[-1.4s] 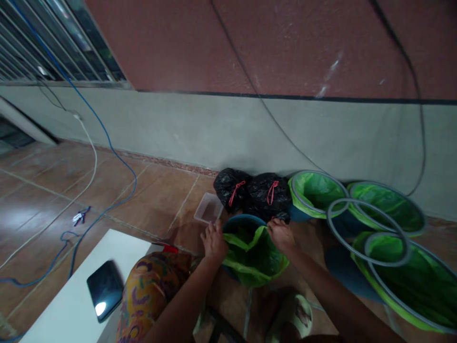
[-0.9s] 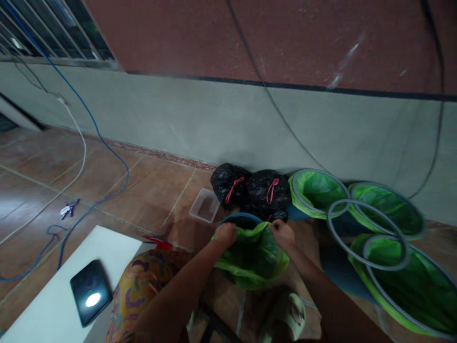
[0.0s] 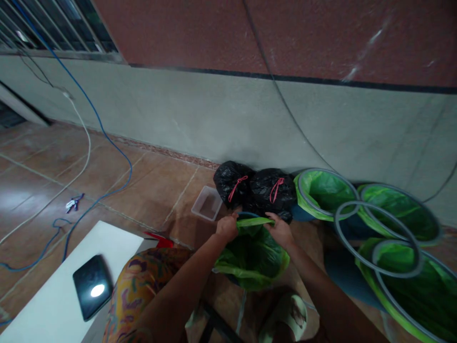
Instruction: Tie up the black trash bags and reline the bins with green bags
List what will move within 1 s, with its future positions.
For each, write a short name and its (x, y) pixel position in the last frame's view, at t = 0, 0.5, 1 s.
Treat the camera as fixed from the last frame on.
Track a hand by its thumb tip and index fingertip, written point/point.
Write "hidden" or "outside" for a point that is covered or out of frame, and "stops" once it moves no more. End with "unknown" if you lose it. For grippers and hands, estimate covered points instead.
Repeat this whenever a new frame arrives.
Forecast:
left hand: (235, 228)/(238, 218) (248, 238)/(246, 226) (238, 227)/(240, 224)
right hand: (266, 224)/(266, 215) (258, 225)/(253, 220) (259, 223)/(259, 228)

